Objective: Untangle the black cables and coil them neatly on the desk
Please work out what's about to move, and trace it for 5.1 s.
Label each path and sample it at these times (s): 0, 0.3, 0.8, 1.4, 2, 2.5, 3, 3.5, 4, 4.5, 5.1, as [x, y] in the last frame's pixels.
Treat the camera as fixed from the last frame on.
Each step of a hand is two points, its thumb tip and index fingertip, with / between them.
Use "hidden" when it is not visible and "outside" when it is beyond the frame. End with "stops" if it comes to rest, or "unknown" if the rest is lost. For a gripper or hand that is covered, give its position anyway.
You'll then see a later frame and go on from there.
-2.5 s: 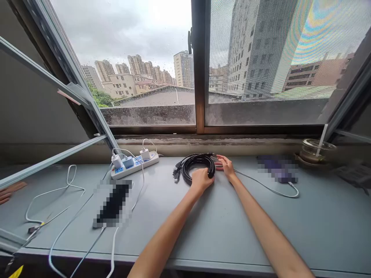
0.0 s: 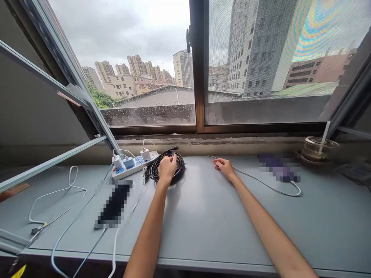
black HDMI cable: hidden hidden hidden hidden [171, 168] [184, 162] [195, 146] [234, 146] [219, 139] [215, 130] [216, 135]
left hand: [175, 155]/[177, 164] [159, 150]/[165, 157] [175, 156]/[177, 161] [156, 163]/[152, 159] [153, 161]/[152, 156] [186, 155]/[188, 147] [176, 154]/[180, 147] [199, 133]/[216, 149] [204, 111]/[209, 115] [172, 114]/[167, 123] [159, 122]/[162, 131]
right hand: [214, 160]/[213, 161] [213, 160]/[213, 161] [212, 162]/[212, 162] [170, 172]/[166, 166] [169, 181]/[166, 184] [174, 178]/[170, 175] [202, 140]/[193, 140] [227, 117]/[220, 125] [223, 124]/[222, 113] [286, 101]/[275, 93] [301, 100]/[298, 93]

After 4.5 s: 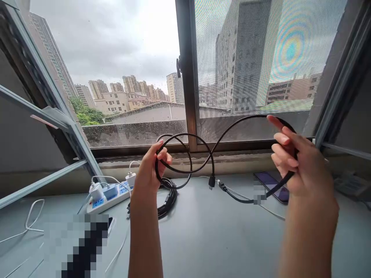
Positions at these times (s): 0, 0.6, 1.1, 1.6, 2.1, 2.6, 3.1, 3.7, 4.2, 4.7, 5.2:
black HDMI cable: [212, 158] [213, 164] [210, 153] [223, 154] [225, 162] [208, 156] [209, 167] [216, 164] [220, 168] [215, 165] [223, 153]
left hand: [163, 141]/[158, 150] [148, 153]/[152, 159] [102, 152]/[113, 151] [157, 138]/[158, 137] [205, 148]/[192, 149] [188, 134]/[191, 139] [153, 139]/[162, 133] [190, 138]/[192, 150] [202, 148]/[202, 148] [182, 139]/[185, 144] [203, 142]/[203, 150]
right hand: [282, 128]/[269, 120] [296, 127]/[290, 120] [301, 130]/[298, 122] unknown

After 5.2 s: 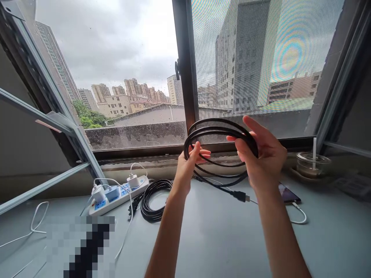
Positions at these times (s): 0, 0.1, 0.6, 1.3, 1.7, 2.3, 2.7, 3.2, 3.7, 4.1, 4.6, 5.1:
black HDMI cable: [221, 154] [217, 158] [217, 174] [220, 159] [209, 146] [204, 171] [205, 173] [195, 158] [192, 155] [200, 157] [202, 171] [206, 184]
left hand: [201, 143]/[202, 151] [193, 144]/[187, 166] [198, 152]/[197, 167] [216, 162]/[224, 180] [190, 144]/[194, 148] [202, 153]/[198, 160] [200, 149]/[192, 166] [184, 143]/[167, 164] [170, 139]/[164, 164] [175, 137]/[171, 163] [196, 148]/[184, 164] [200, 180]/[198, 180]
right hand: [233, 141]/[241, 119] [223, 147]/[230, 123] [218, 151]/[212, 135] [226, 152]/[227, 138] [220, 141]/[219, 136] [201, 155]/[201, 141] [201, 155]/[200, 152] [209, 148]/[212, 135] [207, 149]/[206, 151] [213, 144]/[211, 164] [209, 159]/[210, 148] [208, 168]/[209, 172]

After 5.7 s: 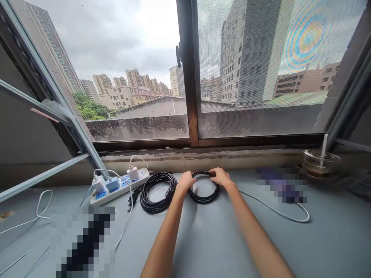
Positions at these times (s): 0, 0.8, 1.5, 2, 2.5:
black HDMI cable: hidden hidden [161, 189] [168, 170] [161, 169]
left hand: [197, 176]/[194, 174] [174, 172]/[167, 179] [170, 168]/[169, 173] [164, 143]/[171, 151] [153, 140]/[158, 155]
right hand: [208, 175]/[208, 173] [211, 156]/[207, 155] [219, 151]/[216, 151] [201, 174]/[212, 186] [183, 178]/[192, 166]

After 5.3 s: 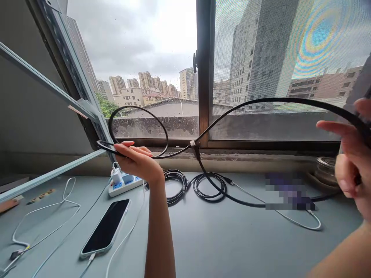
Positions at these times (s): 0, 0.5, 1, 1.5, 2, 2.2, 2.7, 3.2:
black HDMI cable: [203, 143] [205, 140] [220, 157] [230, 168] [221, 164] [222, 166] [229, 159] [221, 165]
left hand: [117, 146]/[136, 148] [99, 138]/[130, 144] [136, 135]/[145, 147] [175, 146]/[184, 162] [201, 133]/[211, 154] [187, 129]/[202, 146] [146, 129]/[157, 136] [195, 130]/[202, 138]

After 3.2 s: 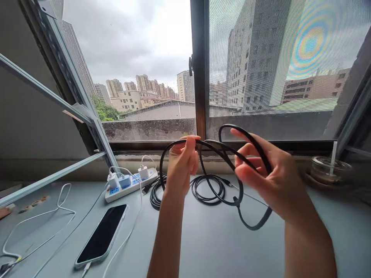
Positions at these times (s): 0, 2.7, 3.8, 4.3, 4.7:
black HDMI cable: [217, 168] [277, 148] [238, 154] [243, 157] [225, 153]
left hand: [190, 134]/[198, 141] [249, 158]/[243, 148] [218, 139]/[209, 164] [222, 141]/[210, 177] [225, 149]/[198, 175]
right hand: [228, 164]/[232, 132] [313, 152]/[309, 164] [243, 144]/[247, 131] [261, 131]/[253, 128] [234, 141]/[237, 121]

